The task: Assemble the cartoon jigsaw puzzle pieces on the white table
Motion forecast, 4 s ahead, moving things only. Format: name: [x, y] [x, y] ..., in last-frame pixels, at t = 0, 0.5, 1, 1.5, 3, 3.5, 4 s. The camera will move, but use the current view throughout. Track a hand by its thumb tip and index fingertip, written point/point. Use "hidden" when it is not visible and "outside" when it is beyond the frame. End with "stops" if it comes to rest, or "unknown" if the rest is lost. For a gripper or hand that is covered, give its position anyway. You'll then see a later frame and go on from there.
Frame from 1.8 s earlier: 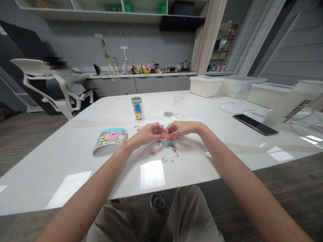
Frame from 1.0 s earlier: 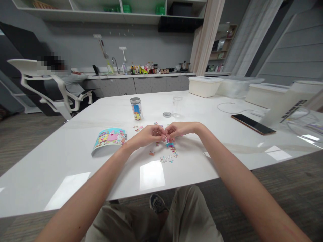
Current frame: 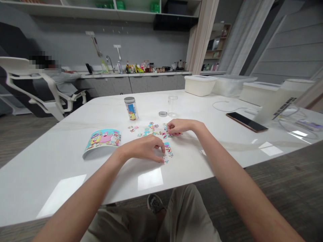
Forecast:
multicolored puzzle piece: [168, 129] [172, 122] [178, 120] hidden hidden hidden hidden
right hand: [173, 135]/[172, 135] [174, 125]/[175, 124] [180, 121]/[180, 121] [177, 127]/[177, 128] [180, 163]/[177, 162] stops

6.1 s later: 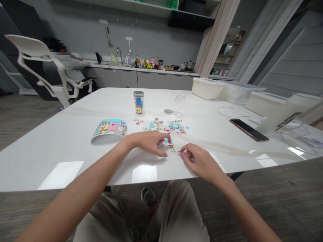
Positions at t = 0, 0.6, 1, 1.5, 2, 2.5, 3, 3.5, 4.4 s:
pink and red puzzle piece: [179, 153] [179, 154] [180, 154] [180, 154] [179, 155] [178, 158] [177, 161] stops
left hand: [166, 157]/[170, 145] [164, 142]/[164, 140] [163, 143]/[165, 141] [164, 143]/[165, 141] [164, 143]/[165, 141] [164, 143]/[165, 141] [164, 143]/[167, 142] [167, 145]/[172, 146] [164, 143]/[171, 145]
right hand: [183, 155]/[181, 153] [183, 154]/[181, 154] [183, 155]/[182, 154] [183, 156]/[182, 155] [183, 156]/[182, 156] [182, 157]/[181, 158] [182, 161]/[178, 162] [183, 167]/[174, 165] [185, 169]/[176, 168]

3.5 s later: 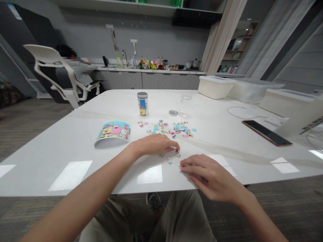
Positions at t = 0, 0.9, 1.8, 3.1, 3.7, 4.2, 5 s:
pink and red puzzle piece: [181, 168] [182, 168] [181, 166] [193, 153] [195, 151] stops
left hand: [173, 149]/[178, 151] [169, 147]/[177, 150] [170, 149]/[178, 154] [170, 150]/[178, 154] [159, 132]/[156, 135] [144, 126]/[142, 128] [144, 129]/[143, 128]
right hand: [191, 176]/[180, 173] [193, 178]/[183, 177] [191, 176]/[182, 172] [198, 152]/[194, 157] [200, 151]/[196, 154] [196, 130]/[189, 128] [190, 124]/[188, 123]

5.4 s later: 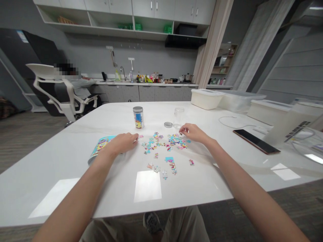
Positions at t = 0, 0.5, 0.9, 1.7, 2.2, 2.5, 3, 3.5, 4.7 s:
pink and blue puzzle piece: hidden hidden hidden hidden hidden [145, 148] [150, 145] [160, 145] [168, 160]
dark-patterned white puzzle piece: [181, 132] [184, 132] [185, 132] [186, 133] stops
left hand: [135, 141]/[136, 140] [145, 145]/[145, 145] [147, 149]/[147, 148] [145, 149]/[146, 147] [146, 151]/[146, 150] [146, 152]/[145, 151] [152, 147]/[149, 146] [165, 151]/[160, 147] [162, 167]/[167, 169]
right hand: [185, 132]/[180, 134] [187, 133]/[183, 134] [186, 132]/[185, 133] [188, 131]/[187, 132] [188, 131]/[187, 132] [188, 131]/[186, 132] [180, 131]/[177, 131] [162, 146]/[160, 145] [171, 161]/[168, 162]

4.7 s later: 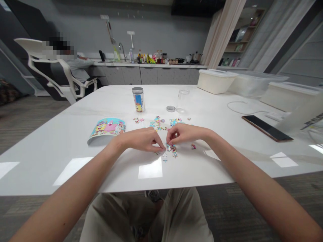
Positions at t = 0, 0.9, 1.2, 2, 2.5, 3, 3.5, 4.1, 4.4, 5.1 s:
left hand: [161, 150]/[166, 152] [163, 152]/[172, 152] [163, 153]/[171, 153] [162, 145]/[166, 142] [137, 124]/[136, 124] [133, 124]/[132, 123] [129, 124]/[128, 125] [133, 124]/[131, 125] [136, 124]/[137, 120] [153, 132]/[153, 130]
right hand: [171, 145]/[168, 146] [173, 149]/[173, 146] [174, 150]/[173, 146] [172, 148]/[174, 144] [177, 124]/[178, 126] [173, 129]/[170, 129] stops

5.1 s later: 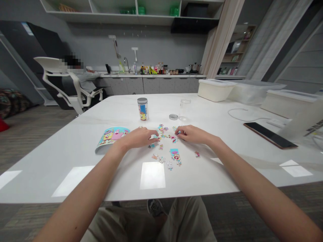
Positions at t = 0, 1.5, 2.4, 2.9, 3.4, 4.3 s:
peach-orange puzzle piece: [155, 157] [157, 158] [173, 163] [175, 168] stops
pale patterned puzzle piece: [162, 159] [162, 159] hidden hidden [166, 163] [173, 160]
left hand: [157, 140]/[157, 138] [158, 160]/[155, 157] [176, 163]/[172, 163] [176, 165]/[173, 166] [167, 168]/[166, 164] [173, 161]/[170, 159]

